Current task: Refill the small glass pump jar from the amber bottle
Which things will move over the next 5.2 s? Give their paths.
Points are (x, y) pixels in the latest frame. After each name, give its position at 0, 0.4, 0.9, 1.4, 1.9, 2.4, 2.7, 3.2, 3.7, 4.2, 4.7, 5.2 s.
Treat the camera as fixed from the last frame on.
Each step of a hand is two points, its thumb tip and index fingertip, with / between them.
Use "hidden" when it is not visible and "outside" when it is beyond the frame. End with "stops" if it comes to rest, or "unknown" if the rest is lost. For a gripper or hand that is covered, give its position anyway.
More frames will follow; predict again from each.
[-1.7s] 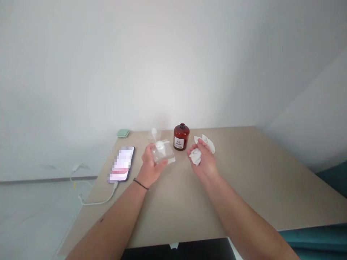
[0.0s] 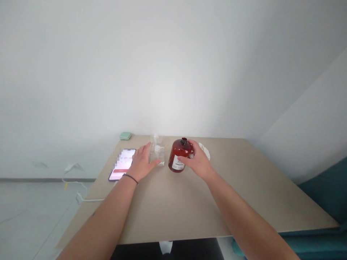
amber bottle with white label: (179, 155) (173, 164) (175, 172) (174, 169) (174, 182) (173, 184) (175, 181) (177, 171) (177, 165) (177, 164) (175, 161) (175, 164)
small crumpled white tissue: hidden hidden (187, 155) (182, 154) (186, 160) (190, 169) (190, 169) (190, 165) (188, 161) (187, 159) (197, 148) (210, 158)
left hand: (158, 159)/(151, 144) (179, 175)/(172, 152) (179, 181)/(176, 159) (177, 179)/(174, 155) (172, 191)/(182, 176) (165, 185)/(180, 175) (167, 181)/(180, 172) (171, 181)/(175, 161) (180, 180)/(175, 156) (180, 174)/(172, 154) (179, 173)/(167, 152) (179, 179)/(170, 154)
right hand: (178, 157)/(184, 141) (179, 156)/(177, 145) (189, 156)/(197, 152) (185, 158)/(180, 151) (187, 162)/(179, 156) (189, 167)/(179, 162) (190, 166)/(180, 160) (191, 162)/(182, 155) (190, 160)/(184, 152) (188, 160)/(186, 156) (199, 149)/(197, 148) (212, 156)/(212, 155)

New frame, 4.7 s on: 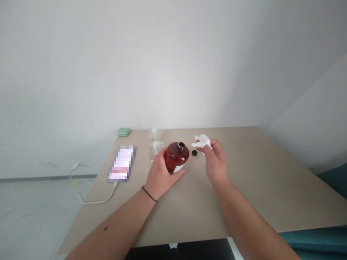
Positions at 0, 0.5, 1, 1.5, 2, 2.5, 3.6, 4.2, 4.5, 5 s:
amber bottle with white label: (177, 157) (178, 161) (179, 162) (180, 163) (179, 164) (180, 165) (181, 167) stops
small square glass pump jar: (157, 151) (157, 151) (157, 151) (157, 151) (157, 151) (157, 151) (158, 152) (174, 137) (170, 134) (168, 135)
small crumpled white tissue: (202, 142) (216, 151) stops
left hand: (182, 170)/(168, 148) (183, 177)/(172, 150) (185, 179)/(175, 151) (184, 178)/(175, 153) (184, 178)/(175, 154) (184, 182)/(179, 156) (160, 146)/(159, 139) (170, 130)/(175, 129) (169, 127)/(173, 128) (165, 128)/(170, 129)
right hand: (204, 143)/(202, 141) (218, 148)/(218, 146) (191, 152)/(186, 146) (194, 152)/(189, 145) (193, 150)/(187, 147) (184, 177)/(180, 148) (179, 178)/(178, 151) stops

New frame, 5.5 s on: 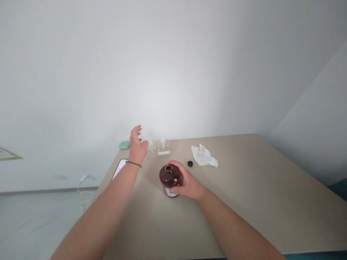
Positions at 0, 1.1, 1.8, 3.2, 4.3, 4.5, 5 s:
amber bottle with white label: (171, 180) (172, 179) (177, 175) (178, 148) stops
small square glass pump jar: (152, 147) (149, 148) (157, 163) (165, 173) (167, 175) stops
white pump head with tube: (151, 143) (148, 143) (157, 158) (168, 165) (170, 167) stops
left hand: (146, 142)/(141, 127) (157, 149)/(141, 140) (166, 169)/(150, 154) (171, 182)/(165, 158) (173, 182)/(172, 162) (172, 183)/(172, 162) (172, 185)/(171, 162)
right hand: (169, 194)/(169, 163) (170, 192)/(171, 162) (177, 180)/(181, 155) (167, 171)/(169, 163) (167, 169)/(165, 165) (167, 169)/(164, 166) (164, 173)/(166, 162)

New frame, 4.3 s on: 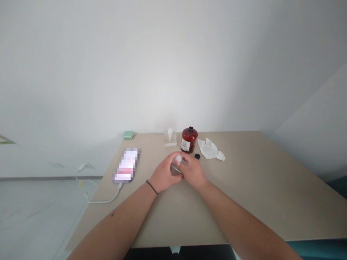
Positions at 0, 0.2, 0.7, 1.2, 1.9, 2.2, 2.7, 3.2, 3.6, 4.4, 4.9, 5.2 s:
left hand: (182, 174)/(182, 154) (181, 175)/(181, 154) (181, 177)/(181, 154) (181, 177)/(179, 155) (182, 178)/(177, 155) (182, 177)/(176, 154) (177, 173)/(182, 153) stops

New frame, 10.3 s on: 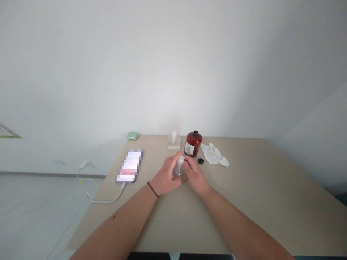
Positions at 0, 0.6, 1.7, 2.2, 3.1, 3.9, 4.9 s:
white pump head with tube: (181, 160) (181, 159) (187, 157) (190, 156) (188, 159) (196, 160) (220, 141)
left hand: (179, 177)/(182, 152) (179, 177)/(182, 152) (184, 181)/(179, 150) stops
right hand: (184, 161)/(179, 156) (181, 163)/(177, 156) (185, 162)/(184, 153) (188, 160)/(187, 154) (185, 164)/(191, 150) (201, 159)/(196, 151) (218, 144)/(216, 146)

